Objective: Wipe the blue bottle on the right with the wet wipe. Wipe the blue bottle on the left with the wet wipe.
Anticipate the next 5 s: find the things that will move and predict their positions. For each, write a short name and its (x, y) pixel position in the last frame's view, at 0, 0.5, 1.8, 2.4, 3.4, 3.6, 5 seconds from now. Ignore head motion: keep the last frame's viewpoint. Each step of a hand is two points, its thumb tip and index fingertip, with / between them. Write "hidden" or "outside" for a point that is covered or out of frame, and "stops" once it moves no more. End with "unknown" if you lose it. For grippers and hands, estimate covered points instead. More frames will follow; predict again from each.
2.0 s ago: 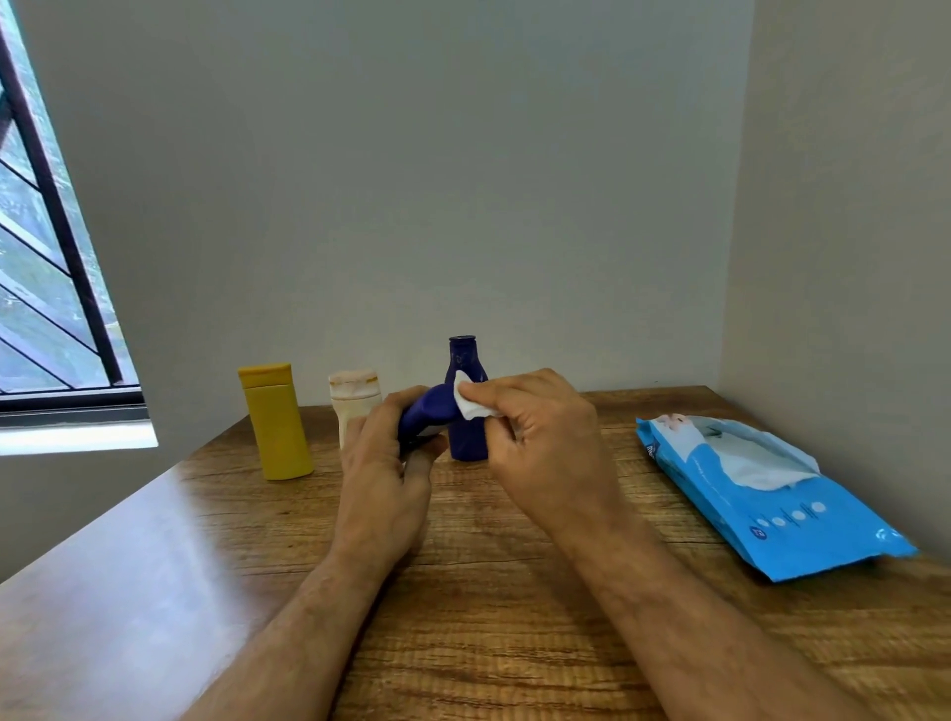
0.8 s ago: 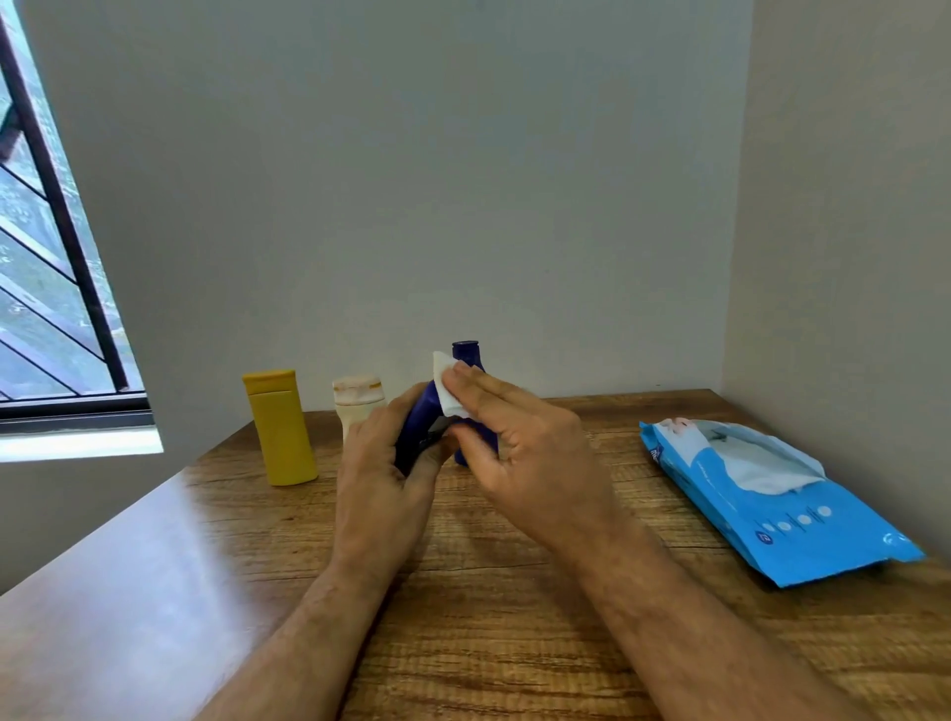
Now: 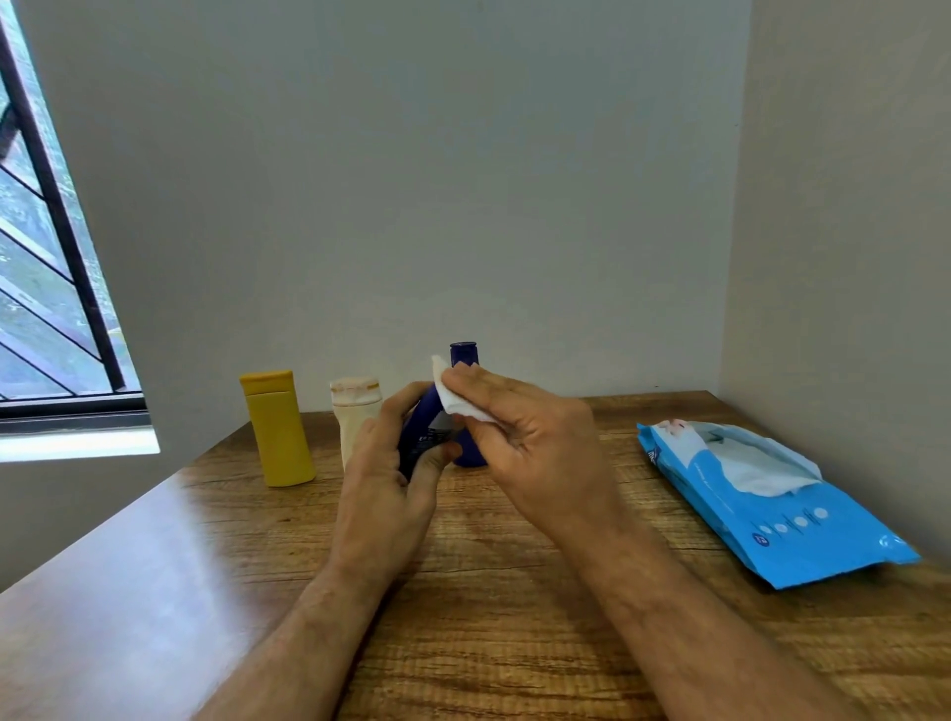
dark blue bottle with label: (425, 427) (438, 426) (445, 460) (461, 463) (468, 466) (482, 458) (590, 395)
white wet wipe: (453, 394) (496, 394) (472, 422) (514, 389) (534, 394) (543, 400) (617, 397)
left hand: (450, 441)/(428, 383) (458, 434)/(433, 375) (453, 487)/(444, 395) (475, 487)/(457, 402) (458, 506)/(470, 422) (479, 501)/(464, 426) (572, 431)/(565, 407)
right hand: (465, 413)/(451, 361) (480, 396)/(474, 371) (479, 413)/(461, 392) (516, 380)/(500, 359) (540, 392)/(542, 375) (551, 395)/(554, 375) (633, 393)/(632, 384)

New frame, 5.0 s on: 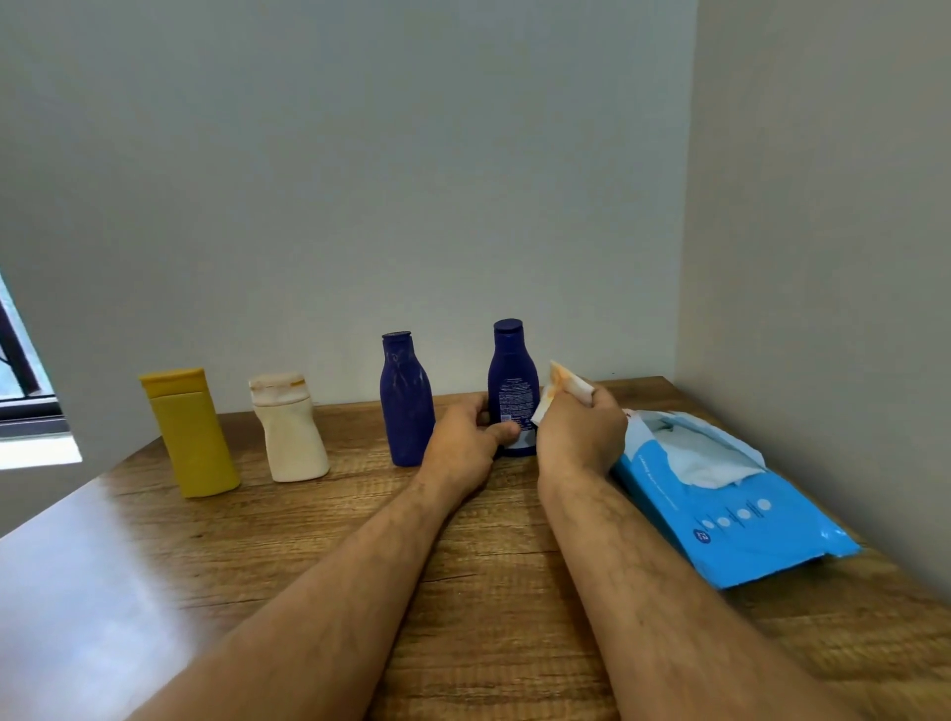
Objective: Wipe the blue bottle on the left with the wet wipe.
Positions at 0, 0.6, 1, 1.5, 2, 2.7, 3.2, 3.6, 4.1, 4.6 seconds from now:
dark blue bottle with label: (513, 389) (456, 377) stops
plain dark blue bottle: (406, 400) (406, 400) (406, 400) (406, 400) (382, 419) (348, 443) (368, 456) (331, 431) (327, 433) (345, 437)
white wet wipe: (560, 388) (529, 387) (469, 414) (479, 391) (465, 394) (425, 408) (428, 399) (384, 458) (380, 453) (394, 424)
left hand: (516, 425)/(510, 399) (485, 471)/(460, 435) (424, 428)/(375, 398) (458, 402)/(365, 364) (438, 428)/(393, 389) (342, 385)/(408, 389) (385, 402)/(422, 394) (340, 390)/(371, 377) (331, 391)/(353, 374) (354, 395)/(372, 376)
right hand: (576, 383)/(577, 374) (533, 373)/(536, 365) (469, 407)/(468, 387) (478, 384)/(477, 367) (462, 386)/(462, 371) (418, 407)/(404, 392) (435, 398)/(416, 373) (395, 453)/(372, 433) (391, 470)/(370, 431) (394, 433)/(384, 405)

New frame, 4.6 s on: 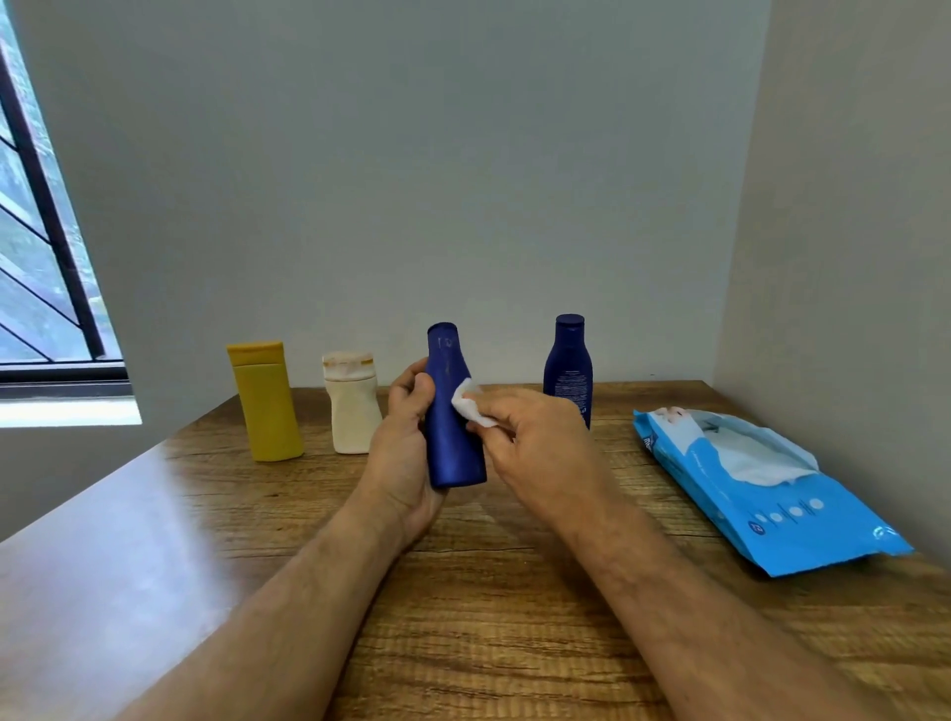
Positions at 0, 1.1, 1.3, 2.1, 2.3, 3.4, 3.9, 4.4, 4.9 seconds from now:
plain dark blue bottle: (450, 407) (484, 428) (488, 433) (480, 434) (446, 415) (480, 440) (461, 424) (435, 404) (461, 425)
white wet wipe: (470, 403) (507, 367) (525, 355) (502, 377) (461, 429) (492, 393) (469, 407) (447, 441) (473, 404)
left hand: (431, 375)/(444, 359) (469, 386)/(489, 375) (478, 390)/(494, 377) (468, 388)/(485, 376) (426, 376)/(440, 366) (472, 392)/(488, 385) (443, 380)/(457, 364) (402, 369)/(430, 356) (444, 370)/(472, 360)
right hand: (472, 411)/(460, 386) (512, 369)/(508, 339) (528, 359)/(536, 335) (506, 386)/(497, 353) (467, 433)/(448, 412) (495, 397)/(482, 376) (472, 407)/(459, 386) (450, 448)/(432, 424) (478, 405)/(463, 386)

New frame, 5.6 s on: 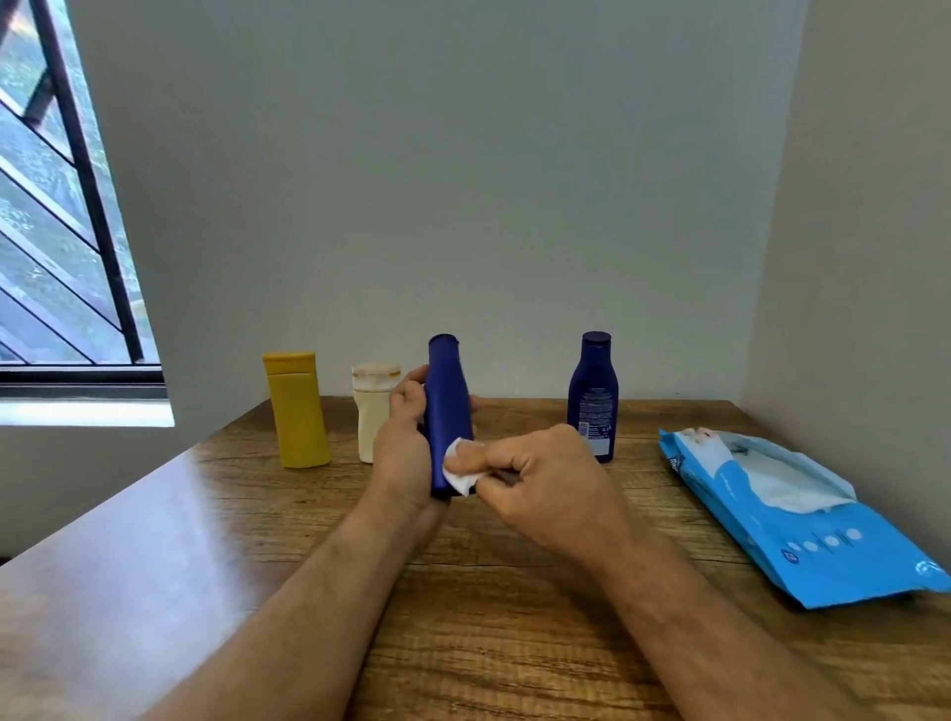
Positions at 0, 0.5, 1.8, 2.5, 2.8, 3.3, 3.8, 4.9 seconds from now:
plain dark blue bottle: (447, 415) (472, 428) (482, 426) (478, 433) (467, 427) (485, 416) (518, 397) (516, 424)
white wet wipe: (461, 467) (474, 446) (499, 416) (489, 421) (470, 422) (488, 417) (550, 369) (557, 385)
left hand: (418, 382)/(446, 366) (444, 389)/(477, 380) (479, 387)/(491, 372) (468, 381)/(504, 405) (459, 377)/(504, 409) (474, 388)/(510, 392) (525, 412)/(515, 363) (510, 395)/(525, 376)
right hand: (461, 475)/(444, 449) (474, 455)/(457, 433) (500, 422)/(487, 400) (492, 432)/(478, 408) (480, 427)/(462, 401) (493, 422)/(478, 393) (561, 380)/(559, 348) (567, 366)/(565, 344)

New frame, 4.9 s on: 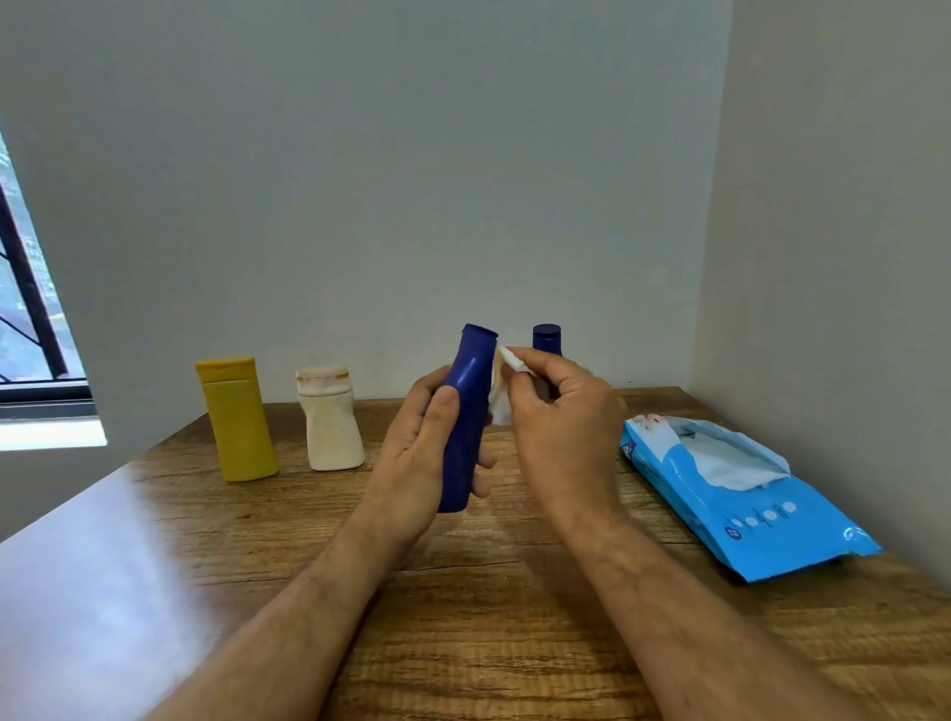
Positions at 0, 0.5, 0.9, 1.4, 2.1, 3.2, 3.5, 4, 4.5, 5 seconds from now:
plain dark blue bottle: (465, 421) (456, 400) (453, 411) (466, 425) (460, 442) (436, 414) (427, 415) (439, 424) (444, 429) (413, 424)
white wet wipe: (505, 379) (515, 394) (500, 380) (538, 393) (509, 392) (432, 443) (440, 424) (456, 403) (468, 411) (440, 464)
left hand: (457, 392)/(474, 371) (483, 424)/(455, 362) (453, 441)/(455, 369) (471, 462)/(478, 390) (459, 414)/(484, 409) (413, 391)/(461, 406) (399, 387)/(452, 392) (410, 390)/(453, 395) (416, 388)/(445, 389) (434, 389)/(447, 409)
right hand: (514, 360)/(512, 337) (515, 367)/(518, 358) (500, 378)/(497, 356) (546, 375)/(535, 364) (508, 370)/(504, 367) (433, 455)/(411, 431) (445, 432)/(427, 408) (463, 407)/(447, 386) (459, 392)/(453, 385) (421, 446)/(411, 438)

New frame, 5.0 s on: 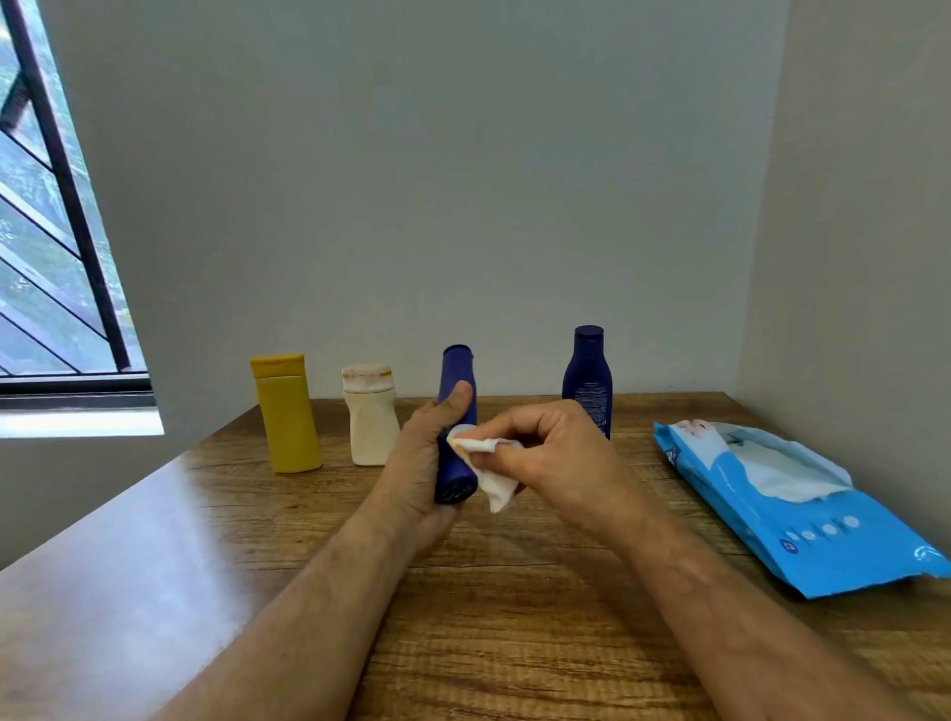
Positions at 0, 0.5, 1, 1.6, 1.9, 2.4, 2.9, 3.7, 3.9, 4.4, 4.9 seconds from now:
plain dark blue bottle: (456, 422) (467, 424) (477, 428) (470, 422) (466, 428) (490, 452) (483, 443) (482, 442) (472, 443) (509, 433) (488, 426)
white wet wipe: (484, 462) (481, 472) (510, 437) (499, 458) (494, 469) (537, 404) (505, 449) (524, 431) (521, 435) (545, 413) (535, 415)
left hand: (478, 389)/(490, 408) (461, 386)/(502, 404) (460, 385)/(495, 404) (455, 392)/(479, 397) (440, 395)/(467, 398) (499, 407)/(523, 426) (470, 400)/(490, 383) (489, 404)/(489, 386) (444, 397)/(485, 398) (502, 477)/(525, 398) (542, 436)/(526, 375)
right hand: (466, 445)/(457, 436) (464, 460)/(452, 449) (492, 416)/(487, 416) (476, 438)/(469, 432) (471, 453)/(461, 444) (536, 372)/(535, 367) (494, 435)/(480, 426) (517, 407)/(507, 398) (513, 409)/(506, 400) (536, 401)/(532, 387) (529, 401)/(517, 386)

